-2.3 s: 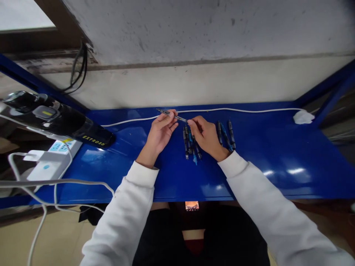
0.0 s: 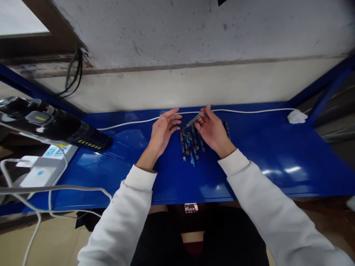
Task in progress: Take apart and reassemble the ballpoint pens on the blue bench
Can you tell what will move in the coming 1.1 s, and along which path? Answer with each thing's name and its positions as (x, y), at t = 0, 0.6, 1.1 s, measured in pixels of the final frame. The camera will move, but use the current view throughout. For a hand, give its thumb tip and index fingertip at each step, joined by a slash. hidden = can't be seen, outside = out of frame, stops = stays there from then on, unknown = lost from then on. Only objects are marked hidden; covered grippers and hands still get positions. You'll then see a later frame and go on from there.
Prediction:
black and clear ballpoint pen: (195, 119) (212, 126) (213, 127)
left hand: (163, 112)/(179, 111) (147, 105)/(169, 115) (187, 125)/(185, 127)
right hand: (207, 103)/(205, 111) (227, 104)/(224, 123) (228, 105)/(225, 123)

